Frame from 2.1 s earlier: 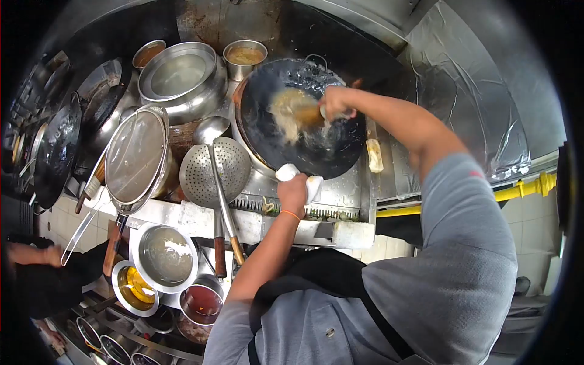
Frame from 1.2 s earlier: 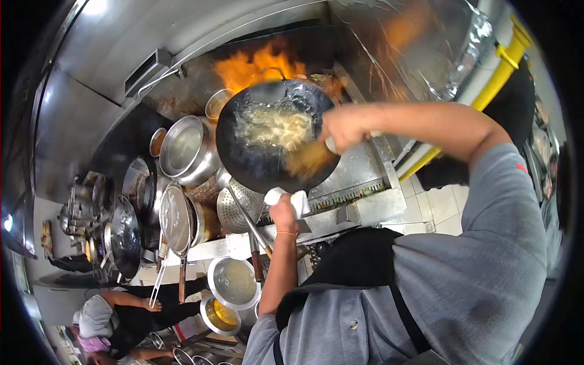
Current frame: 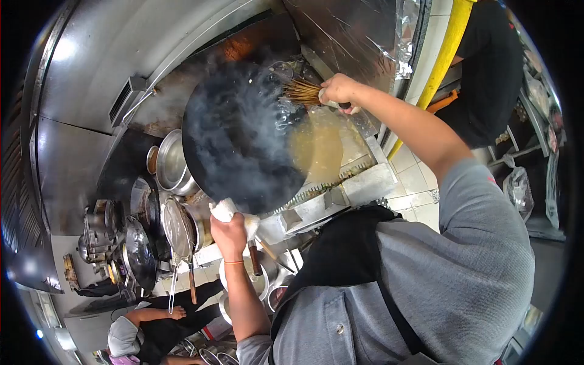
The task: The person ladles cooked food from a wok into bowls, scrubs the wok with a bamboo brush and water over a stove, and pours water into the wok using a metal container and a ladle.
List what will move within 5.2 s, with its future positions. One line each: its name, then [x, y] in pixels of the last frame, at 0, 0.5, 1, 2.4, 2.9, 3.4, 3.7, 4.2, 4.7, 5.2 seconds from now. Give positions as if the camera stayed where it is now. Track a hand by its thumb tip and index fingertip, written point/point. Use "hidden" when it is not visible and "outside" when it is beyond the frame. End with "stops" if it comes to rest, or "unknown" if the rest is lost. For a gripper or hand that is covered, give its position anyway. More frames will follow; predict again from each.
large black wok: [245, 137] [253, 142] [264, 123] stops
bamboo wok brush: [308, 92] [336, 111] [354, 146] stops
white folded cloth: [234, 217] [235, 219] [279, 177] [253, 277] [277, 254] [243, 274] [241, 289] [245, 273] [274, 256] [289, 259]
long steel ladle with wooden grip: [262, 243] [262, 243] [262, 243] [139, 199] [227, 153] [147, 179] [143, 203] [141, 188] [229, 123] [252, 46]
left hand: [238, 215]/[236, 212] [238, 216]/[236, 213] [274, 171]/[283, 173] [250, 269]/[249, 260] [272, 245]/[274, 233] [239, 277]/[244, 252] [235, 291]/[240, 268] [239, 275]/[246, 255] [269, 256]/[285, 242] [288, 257]/[293, 242]
right hand: [325, 103]/[323, 89] [356, 143]/[358, 121] [306, 245]/[304, 244] [187, 153]/[189, 159] [279, 134]/[282, 138] [200, 153]/[204, 151] [179, 174]/[181, 171] [198, 150]/[198, 155] [279, 110]/[279, 116] [274, 29]/[263, 45]

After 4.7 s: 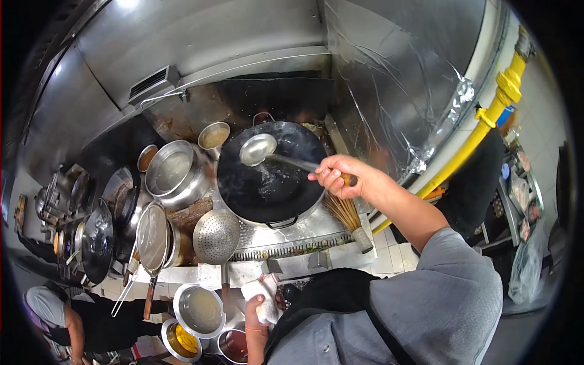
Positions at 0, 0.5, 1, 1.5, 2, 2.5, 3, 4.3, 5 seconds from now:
white folded cloth: [262, 297] [273, 304] [262, 310] [239, 315] [227, 328] [243, 312] [274, 299] [255, 321] [230, 332]
long steel ladle with wooden grip: [297, 162] [314, 106] [344, 134] [224, 152] [182, 177] [224, 151] [313, 175] [268, 161] [229, 259]
left hand: [259, 296]/[274, 287] [275, 301]/[280, 289] [260, 307]/[264, 300] [237, 313]/[243, 298] [222, 325]/[226, 309] [244, 310]/[246, 292] [276, 296]/[280, 279] [254, 316]/[257, 301] [229, 328]/[235, 319]
right hand: [317, 168]/[315, 173] [334, 95]/[318, 105] [374, 161]/[361, 156] [231, 174]/[239, 177] [177, 180]/[178, 183] [239, 155]/[234, 163] [344, 184]/[337, 190] [284, 203]/[278, 191] [227, 288]/[227, 277]

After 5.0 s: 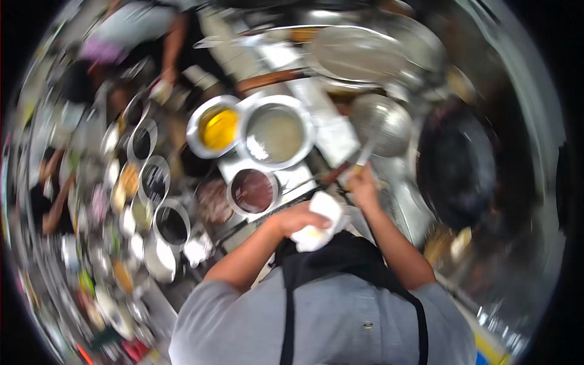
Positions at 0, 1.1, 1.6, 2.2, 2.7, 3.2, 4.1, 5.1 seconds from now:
large black wok: [456, 164] [456, 164] [456, 164] [456, 164] [456, 164] [456, 164] [462, 171] [468, 173]
bamboo wok brush: [436, 248] [438, 273] [463, 266] [449, 270] [461, 215] [457, 197] [473, 188] [464, 150]
white folded cloth: [318, 222] [416, 211] [391, 198] [384, 244] [391, 223] [395, 160] [432, 209] [420, 217]
long steel ladle with wooden grip: [367, 153] [378, 135] stops
left hand: [330, 224]/[337, 218] [425, 204]/[424, 211] [400, 194]/[399, 199] [393, 240]/[393, 240] [402, 220]/[402, 218] [403, 158]/[406, 152] [438, 207]/[435, 212] [430, 219]/[426, 217]
right hand: [350, 177]/[358, 167] [422, 296]/[421, 294] [438, 284]/[440, 279] [423, 299]/[430, 293] [477, 241]/[482, 230] [474, 208]/[475, 191] [478, 208]/[479, 202] [471, 186]/[475, 167]

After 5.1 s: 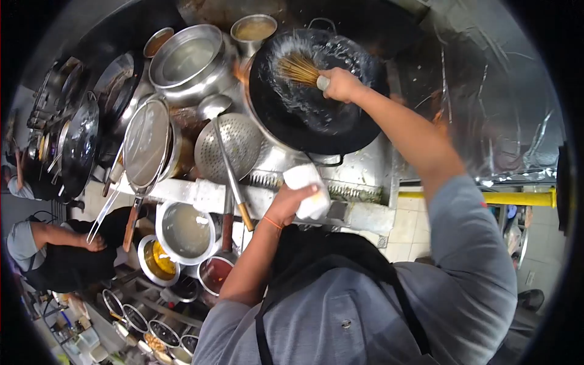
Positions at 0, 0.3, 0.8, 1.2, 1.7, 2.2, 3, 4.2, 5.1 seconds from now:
large black wok: [318, 91] [318, 91] [323, 90] [320, 107] [323, 115] [360, 107] [323, 94] stops
bamboo wok brush: [304, 72] [342, 95] [312, 65] [375, 146] [397, 90] [401, 116] [382, 178] stops
white folded cloth: [308, 190] [293, 199] [316, 166] [274, 173] [254, 177] [259, 183] [281, 153] [259, 173] hidden
left hand: [316, 183]/[316, 179] [299, 201]/[308, 181] [318, 153]/[327, 156] [302, 173]/[299, 179] [297, 192]/[291, 199] [331, 218]/[320, 205] [306, 153]/[306, 155] [253, 201]/[254, 202] [247, 39]/[247, 40]
right hand: [334, 96]/[321, 77] [368, 100]/[358, 89] [341, 79]/[339, 71] [414, 165]/[408, 157] [425, 130]/[424, 107] [412, 154]/[420, 136] [345, 237]/[338, 231] [367, 222]/[371, 216] [367, 298]/[372, 298]

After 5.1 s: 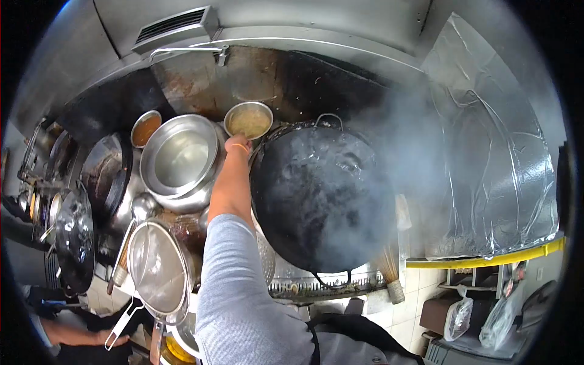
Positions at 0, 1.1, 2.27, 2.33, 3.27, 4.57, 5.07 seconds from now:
small steel pot: [248, 122] [229, 115] [181, 117] [174, 127] [181, 150] [202, 93] [185, 152]
left hand: [241, 135]/[241, 135] [247, 93]/[243, 96] [161, 117]/[161, 117] [155, 122]/[153, 122] [164, 149]/[165, 147] [210, 86]/[207, 88] [188, 136]/[186, 139]
right hand: [385, 357]/[390, 354] outside [382, 351]/[384, 351] [384, 351]/[385, 349] [380, 360]/[383, 355] [374, 358]/[373, 353] [379, 363]/[378, 357]

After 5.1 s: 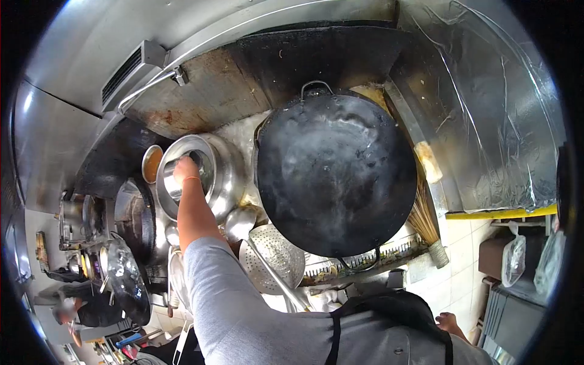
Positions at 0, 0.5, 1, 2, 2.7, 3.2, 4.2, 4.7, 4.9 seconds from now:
small steel pot: [190, 172] [193, 169] [166, 150] [231, 117] [239, 121] [222, 115] [339, 181] [337, 175] [337, 175]
left hand: [186, 158]/[186, 161] [188, 172]/[189, 175] [156, 162]/[154, 159] [226, 133]/[226, 130] [241, 138]/[241, 137] [212, 131]/[215, 132] [316, 190]/[318, 190] [326, 279]/[324, 274] [279, 340]/[284, 336]
right hand: [434, 328]/[433, 321] [434, 337]/[433, 331] [434, 327]/[432, 322] [437, 331]/[436, 326] [435, 324]/[436, 318] [435, 322]/[438, 313] [457, 287]/[454, 287] [266, 128]/[267, 124] [249, 113]/[252, 110]

